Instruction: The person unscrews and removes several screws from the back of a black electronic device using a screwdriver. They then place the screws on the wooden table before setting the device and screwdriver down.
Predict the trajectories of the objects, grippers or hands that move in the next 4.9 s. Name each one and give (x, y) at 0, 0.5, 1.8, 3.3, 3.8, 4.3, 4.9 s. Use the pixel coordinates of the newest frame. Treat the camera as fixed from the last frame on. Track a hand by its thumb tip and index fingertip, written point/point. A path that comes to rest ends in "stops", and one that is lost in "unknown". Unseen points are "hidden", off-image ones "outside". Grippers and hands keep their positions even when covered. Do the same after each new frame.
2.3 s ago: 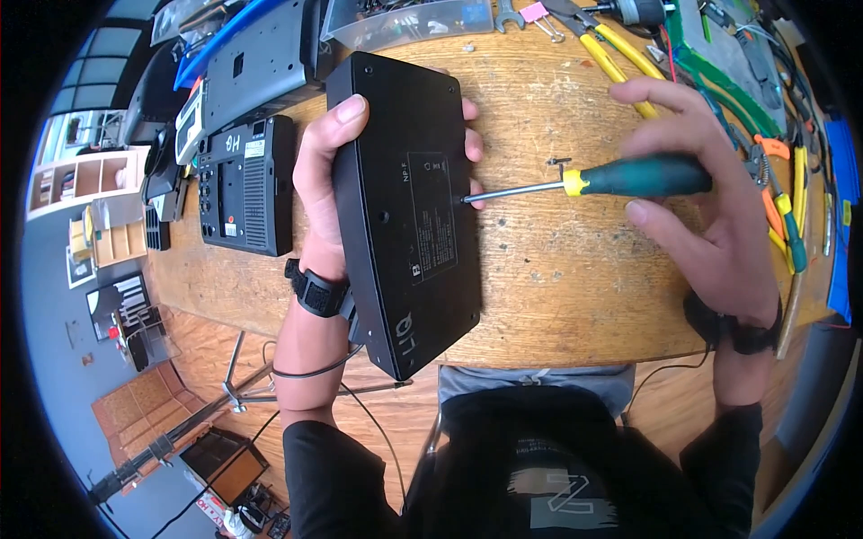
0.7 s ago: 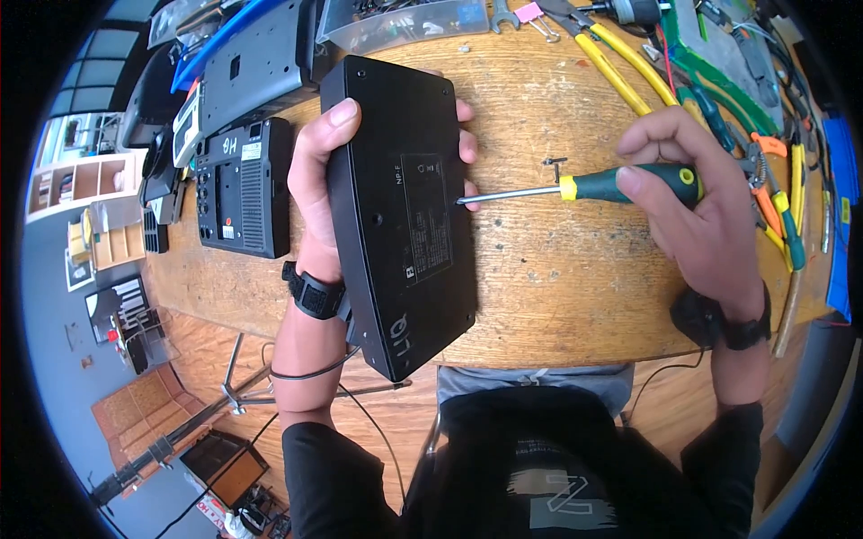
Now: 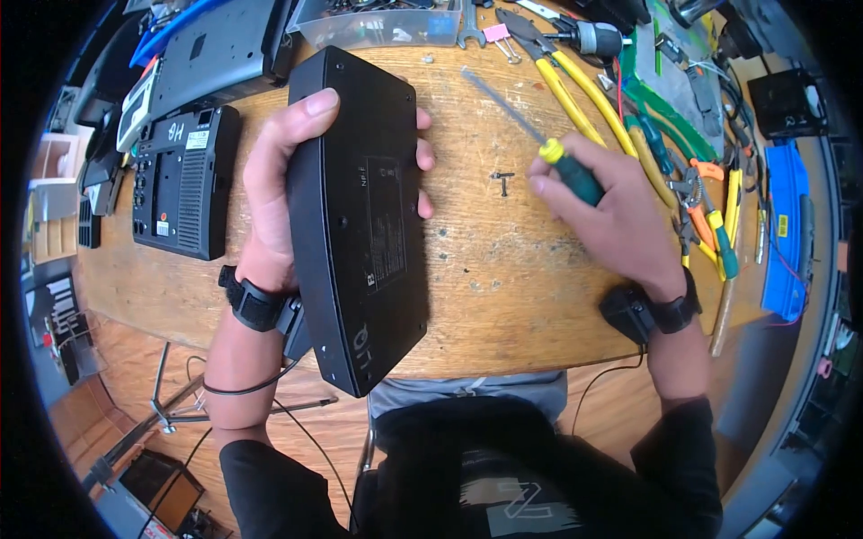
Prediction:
black rectangular electronic device: (357, 222) (356, 227) (363, 225) (393, 230) (439, 257) (419, 231) (356, 221)
green and yellow screwdriver: (558, 159) (530, 177) (566, 151) (565, 185) (534, 238) (526, 281) (563, 223)
small black screw: (504, 187) hidden (546, 157) (504, 223) (461, 265) (402, 244) (340, 222)
left hand: (309, 83)/(420, 103) (314, 91)/(416, 110) (313, 88)/(421, 102) (339, 94)/(442, 118) (394, 124)/(476, 130) (382, 110)/(466, 126) (331, 82)/(422, 92)
right hand: (534, 185)/(545, 176) (512, 205)/(520, 183) (549, 172)/(565, 167) (513, 214)/(521, 205) (473, 259)/(494, 246) (479, 302)/(478, 246) (599, 259)/(600, 208)

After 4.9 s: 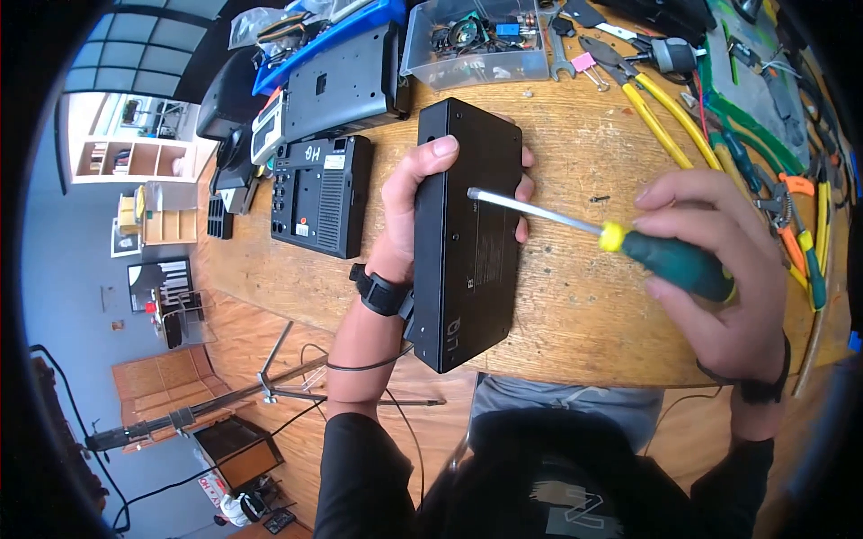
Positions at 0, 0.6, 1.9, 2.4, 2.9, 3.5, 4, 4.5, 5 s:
green and yellow screwdriver: (628, 243) (602, 263) (599, 264) (596, 268) (585, 272) (598, 261) (590, 260) (577, 251) (586, 259)
left hand: (440, 131)/(519, 129) (450, 135)/(529, 139) (444, 133)/(528, 147) (450, 138)/(526, 150) (455, 141)/(520, 161) (456, 143)/(514, 159) (446, 140)/(513, 160) (450, 138)/(509, 153) (454, 141)/(510, 147)
right hand: (665, 277)/(654, 229) (645, 295)/(654, 260) (644, 296)/(645, 274) (642, 303)/(646, 269) (622, 305)/(619, 290) (637, 287)/(641, 246) (630, 289)/(630, 236) (607, 295)/(626, 214) (613, 301)/(630, 210)

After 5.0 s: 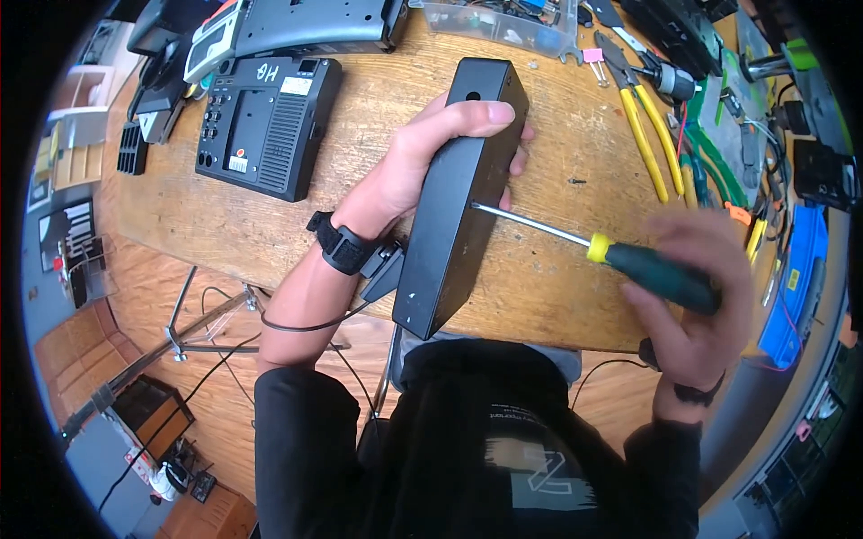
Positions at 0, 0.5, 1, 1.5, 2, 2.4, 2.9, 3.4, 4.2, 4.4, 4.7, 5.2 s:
black rectangular electronic device: (458, 199) (460, 196) (473, 197) (467, 195) (461, 193) (464, 186) (454, 174) (440, 170) (446, 174) stops
green and yellow screwdriver: (614, 253) (604, 259) (628, 254) (645, 194) (592, 170) (618, 182) (578, 261) (549, 289) (607, 265) (593, 274) stops
small black screw: (577, 181) (577, 181) (577, 181) (577, 181) (575, 179) (580, 200) (528, 261) (514, 260) (491, 259) stops
left hand: (498, 104)/(528, 119) (493, 97)/(530, 127) (497, 95)/(537, 131) (490, 91)/(534, 127) (483, 87)/(528, 119) (453, 64)/(525, 103) (377, 42)/(494, 57) (362, 44)/(475, 55) (407, 42)/(506, 66) (408, 41)/(509, 66) (408, 41)/(498, 62) (409, 41)/(499, 62)
right hand: (622, 288)/(668, 231) (608, 292)/(649, 251) (648, 287)/(670, 233) (600, 207)/(621, 205) (579, 189)/(586, 172) (583, 204)/(590, 193) (536, 267)/(552, 250) (543, 294)/(528, 261) (617, 285)/(621, 258) (614, 296)/(620, 270) (618, 290)/(626, 267) (612, 287)/(623, 263)

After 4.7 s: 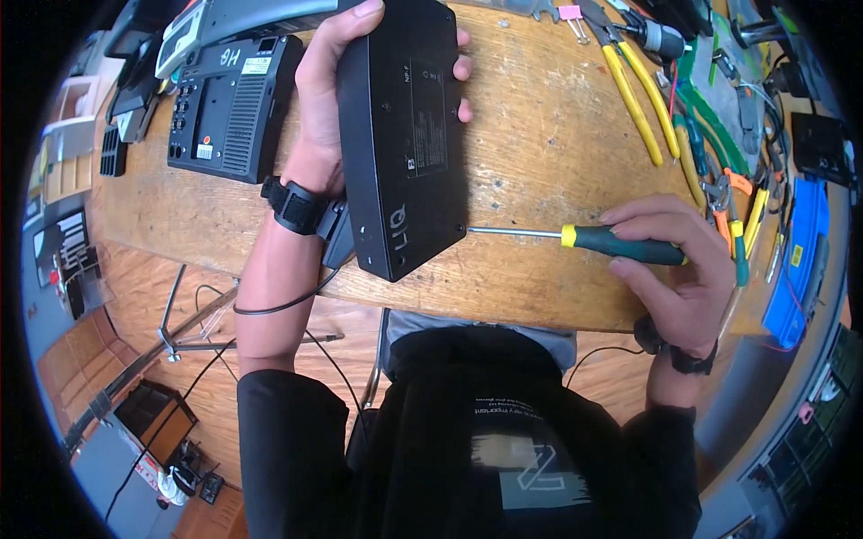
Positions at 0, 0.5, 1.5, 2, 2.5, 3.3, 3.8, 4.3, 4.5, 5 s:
green and yellow screwdriver: (583, 237) (582, 235) (570, 253) (566, 244) (569, 258) (570, 250) (567, 254) (565, 247) stops
small black screw: (462, 229) (463, 228) (461, 231) (455, 236) (460, 236) (467, 236) (469, 235) (466, 239) (477, 239) (470, 246)
left hand: outside/(455, 12) outside/(456, 11) outside/(461, 17) (357, 0)/(463, 21) (365, 1)/(464, 23) (362, 2)/(464, 27) (362, 3)/(468, 27) outside/(473, 27) unknown
right hand: (611, 260)/(619, 232) (605, 258)/(615, 228) (593, 267)/(609, 235) (587, 263)/(606, 229) (584, 279)/(603, 239) (594, 264)/(613, 219) (590, 274)/(612, 229) (599, 275)/(613, 220) (595, 276)/(615, 228) (592, 269)/(617, 215)

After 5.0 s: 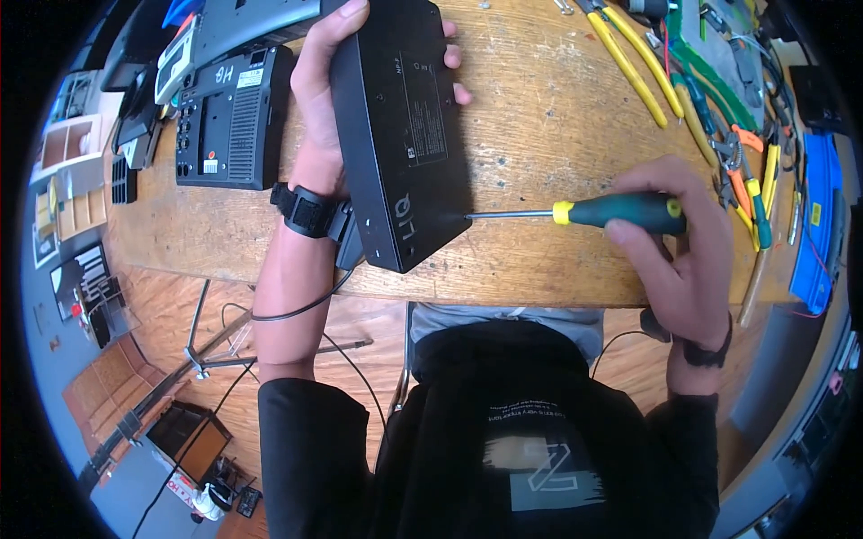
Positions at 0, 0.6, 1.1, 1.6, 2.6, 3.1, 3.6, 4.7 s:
black rectangular electronic device: (399, 133) (409, 119) (416, 118) (419, 116) (421, 120) (423, 123) (447, 136) (452, 134)
green and yellow screwdriver: (576, 213) (597, 167) (624, 1) (600, 17) (570, 48) (569, 46) (573, 44) (596, 41)
left hand: (334, 1)/(446, 9) outside/(451, 17) outside/(459, 22) outside/(472, 33) outside/(473, 35) (362, 2)/outside (411, 9)/(476, 5) (434, 20)/(506, 27)
right hand: (605, 236)/(621, 172) (636, 142)/(640, 135) outside/(657, 8) (624, 12)/(632, 17) (581, 71)/(598, 50) (582, 66)/(601, 48) (584, 62)/(603, 47) (615, 46)/(623, 44)

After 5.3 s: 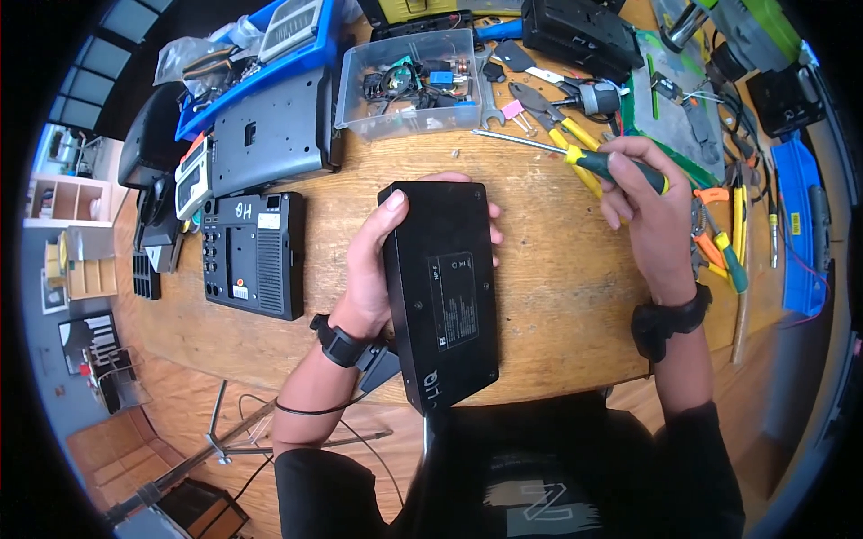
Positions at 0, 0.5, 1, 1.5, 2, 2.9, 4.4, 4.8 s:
black rectangular electronic device: (440, 294) (436, 298) (438, 304) (439, 306) (440, 307) (444, 308) (437, 308) (435, 311)
green and yellow screwdriver: (583, 159) (568, 186) (583, 198) (579, 202) (579, 202) (579, 195) stops
right hand: (607, 156)/(598, 150) (599, 180)/(576, 170) (620, 174)/(594, 178) (615, 179)/(589, 183) (616, 177)/(591, 183) (620, 159)/(610, 193) (622, 155)/(617, 186) (621, 155)/(611, 183)

